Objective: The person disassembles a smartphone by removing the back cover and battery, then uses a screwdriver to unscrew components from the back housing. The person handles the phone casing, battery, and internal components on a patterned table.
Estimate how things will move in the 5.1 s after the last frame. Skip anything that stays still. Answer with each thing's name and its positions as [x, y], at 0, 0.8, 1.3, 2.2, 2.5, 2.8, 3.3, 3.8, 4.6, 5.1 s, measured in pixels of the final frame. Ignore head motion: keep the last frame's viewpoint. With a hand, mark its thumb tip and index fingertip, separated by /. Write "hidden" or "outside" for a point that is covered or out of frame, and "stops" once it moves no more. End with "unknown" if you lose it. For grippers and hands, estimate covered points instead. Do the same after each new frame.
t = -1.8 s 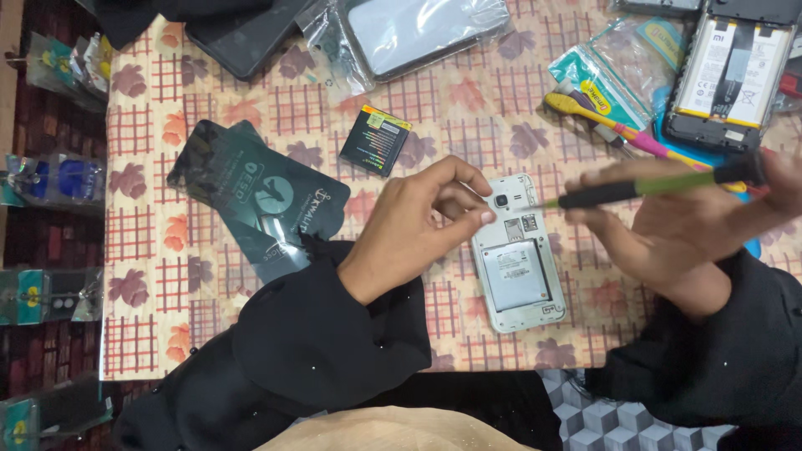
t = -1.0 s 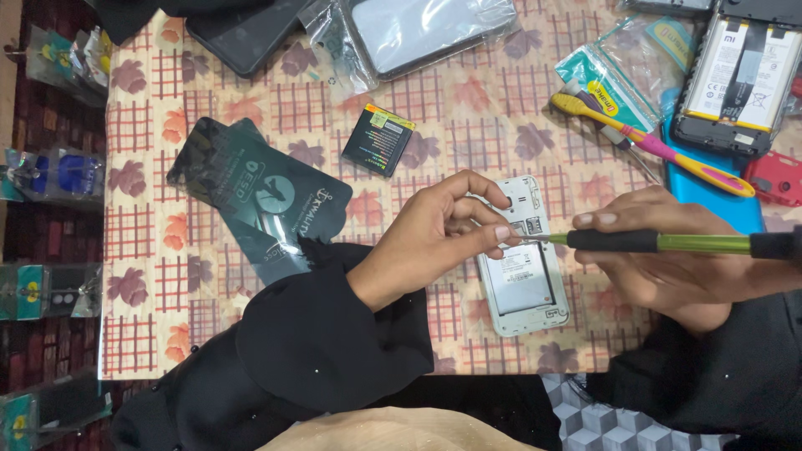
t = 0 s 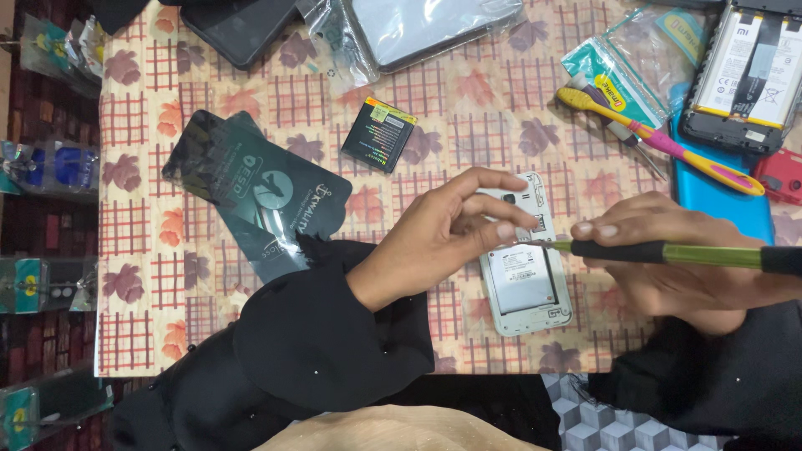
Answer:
green and black screwdriver: [667, 253] [614, 340] [592, 336] [581, 348] [581, 346] [575, 357] [579, 348] [577, 348] [674, 294] [691, 324]
white smartphone without back cover: [523, 254] [519, 250] [516, 246] [516, 243] stops
left hand: [513, 230]/[519, 192] [513, 345]/[522, 221] [501, 338]/[521, 219] [462, 229]/[472, 199] [434, 234]/[440, 230] [431, 235]/[438, 229] [427, 240]/[440, 232] [441, 235]/[441, 231] [517, 273]/[513, 252] [526, 280]/[526, 245]
right hand: [592, 268]/[619, 241] [683, 339]/[578, 334] [652, 347]/[562, 330] [641, 369]/[553, 336] [642, 358]/[554, 332] [631, 385]/[546, 336] [634, 369]/[553, 329] [636, 377]/[554, 341] [620, 317]/[610, 270] [651, 343]/[649, 295]

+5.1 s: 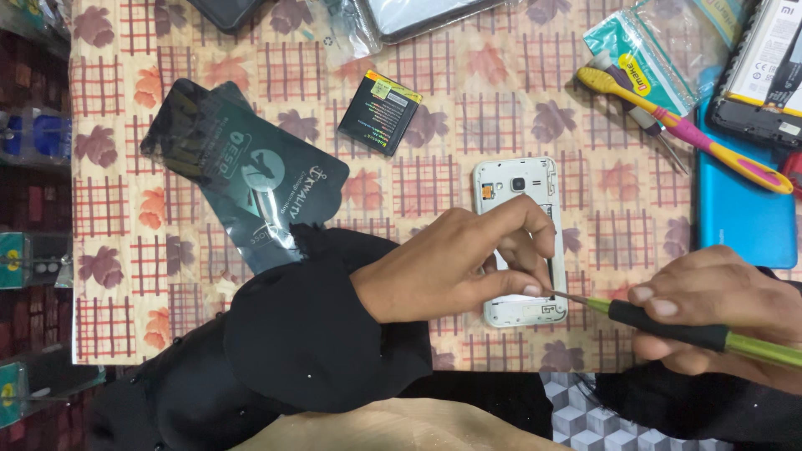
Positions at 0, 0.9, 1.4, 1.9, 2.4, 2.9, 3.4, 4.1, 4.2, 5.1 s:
green and black screwdriver: [702, 336] [702, 346] [700, 355] [696, 373] [697, 380] [690, 359] [636, 376] [609, 371] stops
left hand: [530, 287]/[532, 248] [540, 300]/[543, 252] [540, 302]/[542, 258] [540, 301]/[542, 260] [533, 299]/[544, 257] [533, 269]/[539, 226] [515, 243]/[512, 203] [519, 246]/[513, 206] stops
right hand: [656, 352]/[660, 304] [651, 367]/[680, 321] [648, 362]/[671, 326] [656, 371]/[685, 352] [656, 376]/[672, 364] [664, 347]/[703, 353] [711, 399]/[592, 363] [647, 396]/[569, 331] [660, 400]/[589, 347] [646, 396]/[576, 352]

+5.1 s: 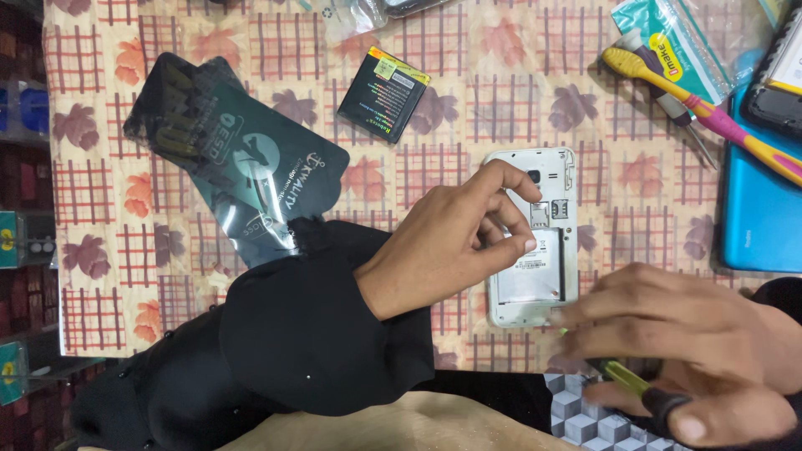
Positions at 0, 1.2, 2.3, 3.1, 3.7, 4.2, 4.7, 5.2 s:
green and black screwdriver: [614, 371] [608, 365] [625, 367] [692, 358] [684, 360] [703, 359] [657, 352] [638, 358]
left hand: [526, 244]/[527, 199] [527, 250]/[527, 201] [522, 273]/[545, 213] [541, 319]/[583, 249] [537, 325]/[588, 267] [544, 291]/[572, 225] [542, 272]/[560, 214] [528, 235]/[541, 187]
right hand: [657, 401]/[584, 351] [649, 404]/[567, 346] [672, 415]/[573, 363] [649, 359]/[662, 336] [629, 350]/[645, 347] [644, 357]/[640, 337] [730, 376]/[615, 345] [667, 385]/[601, 329]

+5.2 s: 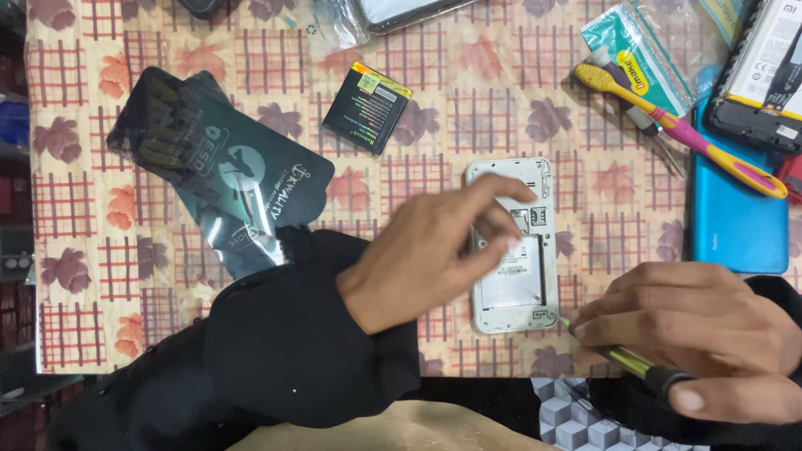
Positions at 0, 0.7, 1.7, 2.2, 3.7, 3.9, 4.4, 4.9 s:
green and black screwdriver: [619, 356] [609, 362] [605, 354] [615, 373] [615, 351] [612, 351] [619, 378] [615, 352]
black phone battery with yellow strip: [366, 108] [372, 107] [478, 141] [515, 271] [512, 289] [527, 283] [525, 247] [521, 269]
left hand: [512, 240]/[524, 194] [384, 158]/[361, 60] [468, 196]/[462, 143] [494, 325]/[519, 257] [486, 328]/[501, 241] [503, 316]/[492, 254] [513, 242]/[502, 233] [498, 251]/[524, 231]
right hand: [647, 380]/[584, 330] [666, 406]/[580, 342] [680, 394]/[597, 334] [672, 412]/[594, 354] [682, 375]/[589, 325] [684, 390]/[584, 338] [688, 430]/[588, 360] [660, 393]/[582, 355]

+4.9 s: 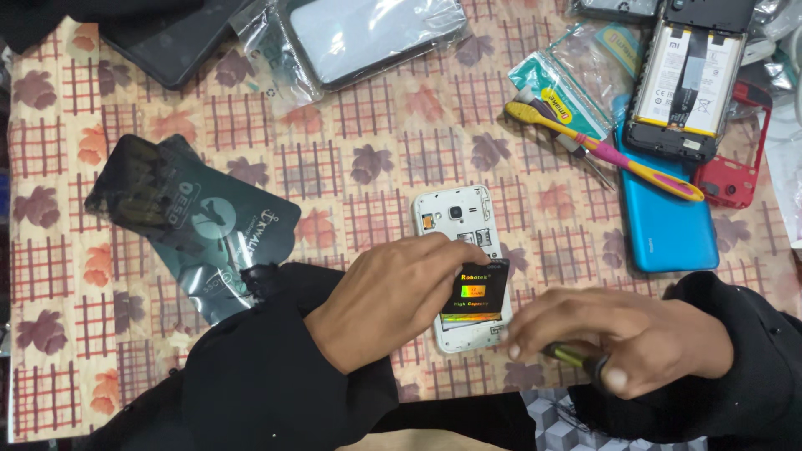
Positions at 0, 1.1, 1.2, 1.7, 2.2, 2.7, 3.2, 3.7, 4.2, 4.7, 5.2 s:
green and black screwdriver: [564, 355] [555, 330] [556, 330] [629, 364] [596, 345] [579, 327] [588, 289] [632, 278] [580, 215] [596, 219] [569, 227]
black phone battery with yellow strip: [476, 291] [480, 302] [481, 303] [474, 296] [468, 291] [480, 308] [494, 307] [496, 314] [485, 309] stops
white smartphone without back cover: [462, 268] [463, 268] [463, 268] [465, 268] [463, 268] [472, 283] [477, 282] [480, 287] [480, 283] [479, 283] [478, 289]
left hand: [455, 277]/[476, 257] [458, 306]/[494, 265] [461, 313]/[495, 275] [456, 294]/[468, 255] [470, 311]/[470, 255] [475, 344]/[488, 268] [463, 320]/[469, 278] [503, 374]/[490, 289] [506, 346]/[477, 303] [495, 360]/[498, 269] [497, 357]/[476, 294]
right hand: [602, 385]/[540, 363] [538, 356]/[570, 320] [546, 357]/[576, 323] [569, 353]/[590, 316] [562, 365]/[560, 313] [645, 354]/[560, 302] [588, 310]/[563, 260] [592, 285]/[709, 286] [552, 238]/[626, 199] [550, 218]/[670, 208] [569, 236]/[587, 200]

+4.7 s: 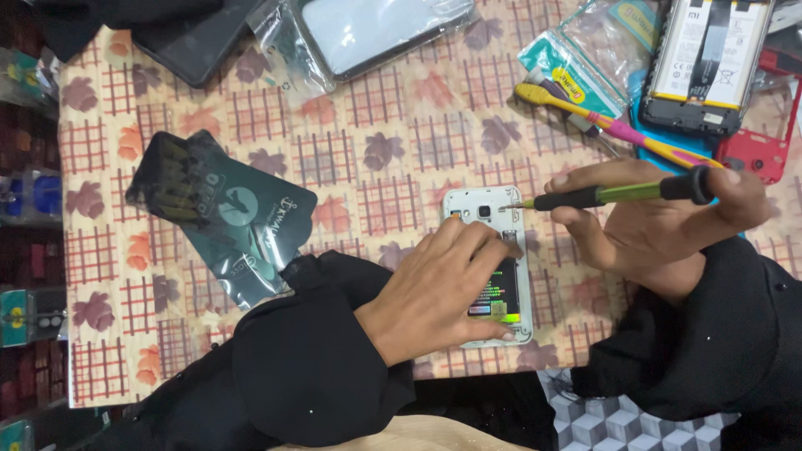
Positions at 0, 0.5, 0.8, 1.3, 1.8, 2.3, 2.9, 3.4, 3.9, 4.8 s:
green and black screwdriver: [604, 195] [585, 207] [597, 203] [591, 195] [567, 201] [567, 201] [563, 190] [565, 187] [556, 191] [552, 174]
black phone battery with yellow strip: [494, 291] [494, 295] [492, 290] [377, 166] [355, 167] stops
white smartphone without back cover: [487, 266] [486, 271] [487, 278] [485, 282] [479, 281] [479, 280] [485, 277] [486, 279] [479, 275] [485, 291]
left hand: [506, 343]/[508, 252] [507, 340]/[485, 277] [515, 329]/[479, 266] [397, 192]/[377, 144] [464, 248]/[455, 196] [458, 243]/[457, 194] [461, 242]/[461, 205] [462, 246]/[460, 204] [458, 244]/[456, 199] [474, 266]/[469, 206]
right hand: [560, 197]/[678, 179] [586, 217]/[602, 177] [558, 210]/[654, 190] [558, 201]/[654, 180] [537, 205]/[621, 191] [541, 208]/[609, 196] [547, 210]/[624, 176] [535, 199]/[632, 161] [543, 212]/[609, 185] [544, 195]/[607, 132]

